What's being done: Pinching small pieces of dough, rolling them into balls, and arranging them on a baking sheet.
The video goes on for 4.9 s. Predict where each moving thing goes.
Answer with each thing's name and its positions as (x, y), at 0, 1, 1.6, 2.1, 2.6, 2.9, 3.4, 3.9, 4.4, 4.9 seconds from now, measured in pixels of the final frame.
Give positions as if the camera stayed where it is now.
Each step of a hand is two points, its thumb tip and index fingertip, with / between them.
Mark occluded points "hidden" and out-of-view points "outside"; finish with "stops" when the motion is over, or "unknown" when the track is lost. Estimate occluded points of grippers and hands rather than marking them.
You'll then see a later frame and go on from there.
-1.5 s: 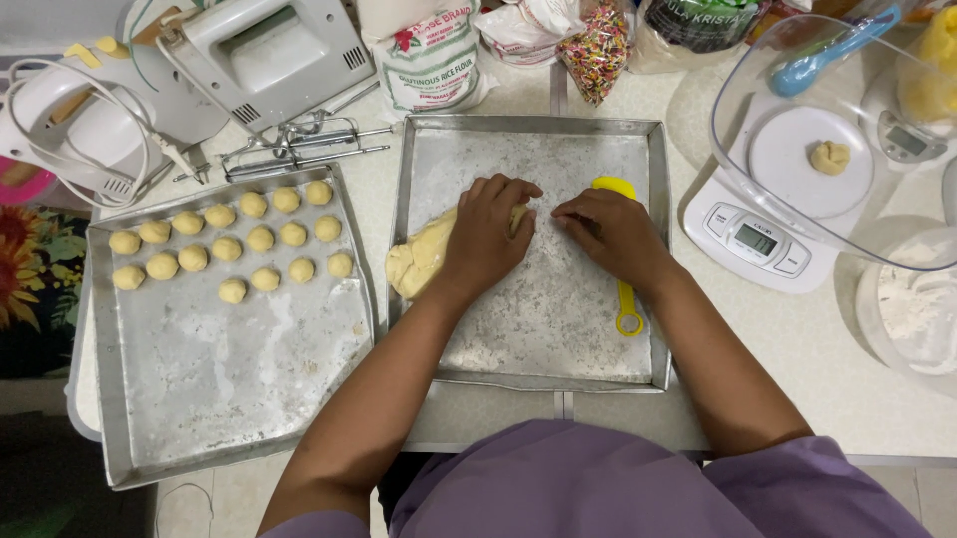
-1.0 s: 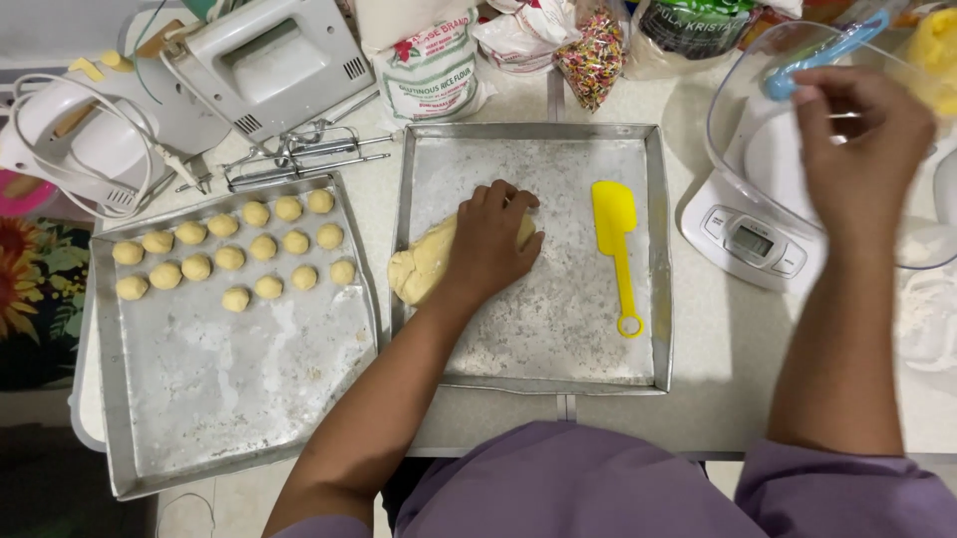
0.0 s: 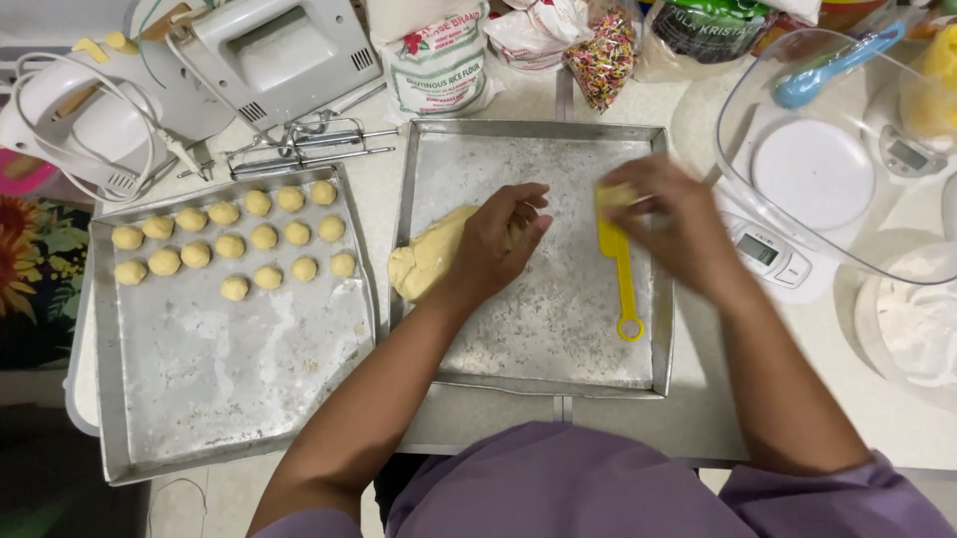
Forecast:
small piece of dough: (616, 196) (554, 219) (563, 214) (563, 217) (565, 216) (566, 215) (568, 215) (824, 167) stops
yellow plastic spatula: (622, 257) (622, 257) (622, 257) (620, 247) (590, 241) (585, 235) (600, 247) stops
left hand: (549, 219)/(544, 190) (561, 228)/(560, 189) (557, 223)/(562, 204) (551, 226)/(555, 214) (552, 226)/(550, 215) (549, 221)/(550, 211) (567, 230)/(551, 174) (551, 219)/(551, 188) (520, 207)/(539, 185) (526, 210)/(542, 188)
right hand: (610, 214)/(604, 177) (557, 218)/(559, 210) (575, 195)/(580, 188) (597, 207)/(610, 181) (563, 199)/(561, 196) (562, 189)/(559, 181) (581, 205)/(577, 194) (854, 169)/(843, 165) (570, 200)/(568, 197) (569, 195)/(567, 193)

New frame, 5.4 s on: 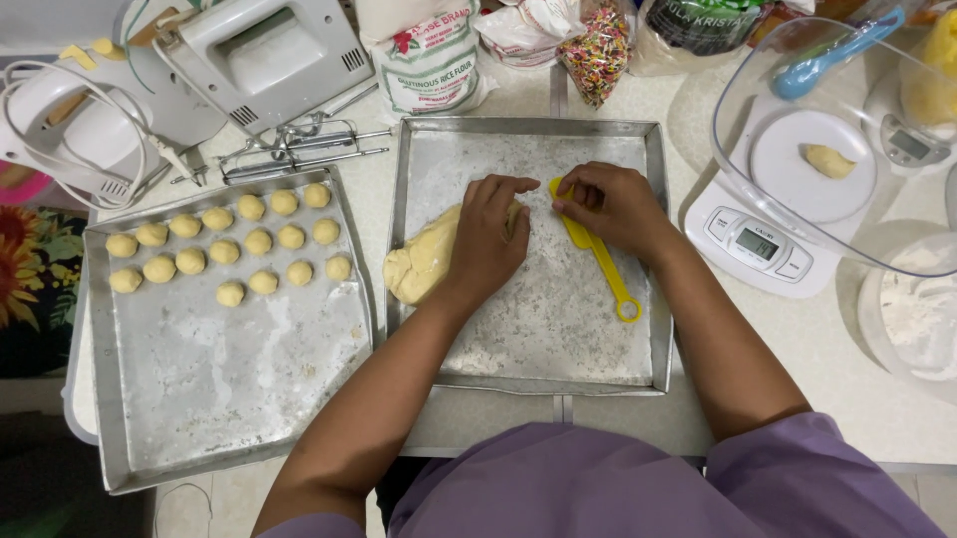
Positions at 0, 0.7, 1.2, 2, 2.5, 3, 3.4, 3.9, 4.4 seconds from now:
small piece of dough: (827, 160) (827, 160) (827, 160) (551, 209) (549, 217) (538, 197) (535, 197) (537, 190) (534, 207)
yellow plastic spatula: (597, 245) (613, 242) (622, 235) stops
left hand: (521, 208)/(536, 186) (522, 208)/(537, 188) (521, 209)/(538, 188) (536, 214)/(538, 184) (539, 226)/(542, 205) (547, 207)/(537, 190) (541, 200)/(535, 174) (539, 195)/(541, 172) (554, 210)/(543, 197)
right hand: (559, 204)/(563, 195) (576, 203)/(569, 174) (830, 145)/(839, 126) (563, 217)/(554, 189) (584, 196)/(577, 187) (546, 190)/(557, 177) (550, 190)/(553, 178) (548, 197)/(547, 176) (554, 196)/(552, 190)

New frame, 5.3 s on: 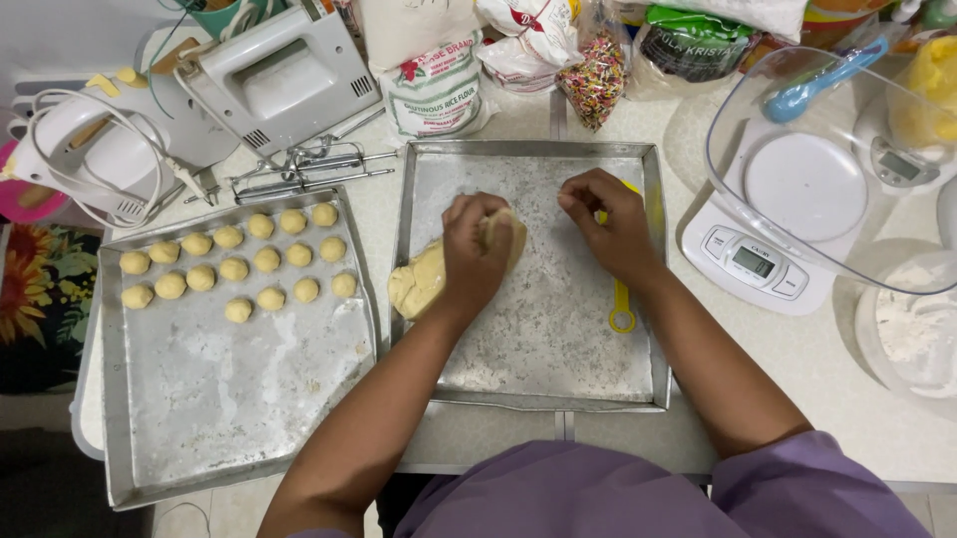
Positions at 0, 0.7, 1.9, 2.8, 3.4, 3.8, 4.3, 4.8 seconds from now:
small piece of dough: (501, 223) (485, 205) (535, 218) stops
left hand: (504, 216)/(509, 217) (490, 201)/(489, 189) (542, 226)/(529, 213) (540, 230)/(542, 209) (531, 226)/(531, 215) (535, 220)/(540, 206) (527, 217)/(531, 211) (526, 221)/(533, 216)
right hand: (562, 192)/(563, 196) (539, 242)/(510, 241) (546, 218)/(539, 211) (553, 204)/(554, 202) (537, 236)/(536, 210) (546, 225)/(550, 194) (533, 236)/(534, 205) (540, 226)/(533, 205)

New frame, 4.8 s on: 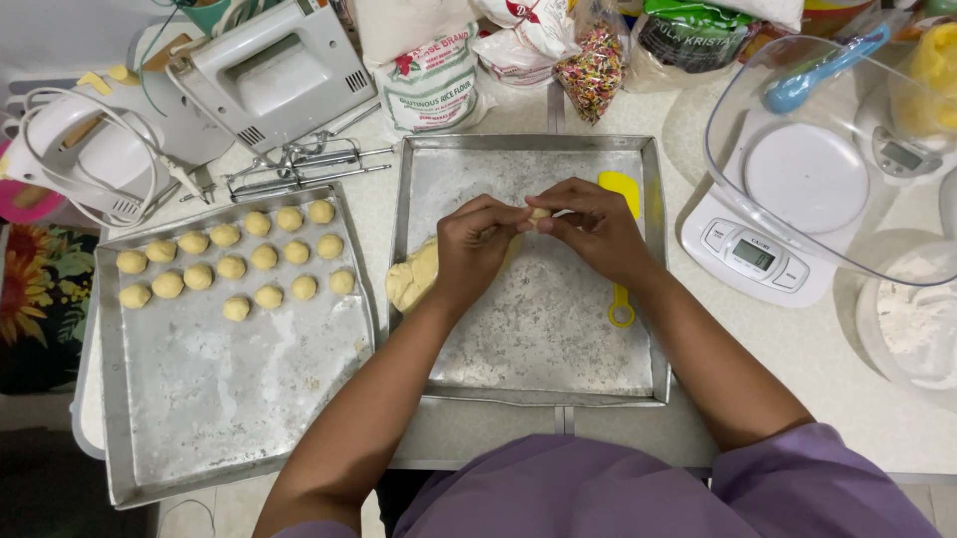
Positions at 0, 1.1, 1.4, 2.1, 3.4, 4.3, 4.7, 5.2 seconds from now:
right hand: (537, 222)/(530, 200) (542, 215)/(537, 205) (534, 230)/(531, 195) (532, 230)/(534, 198) (540, 220)/(525, 211) (541, 214)/(529, 214) (549, 206)/(538, 211) (540, 213)/(537, 198)

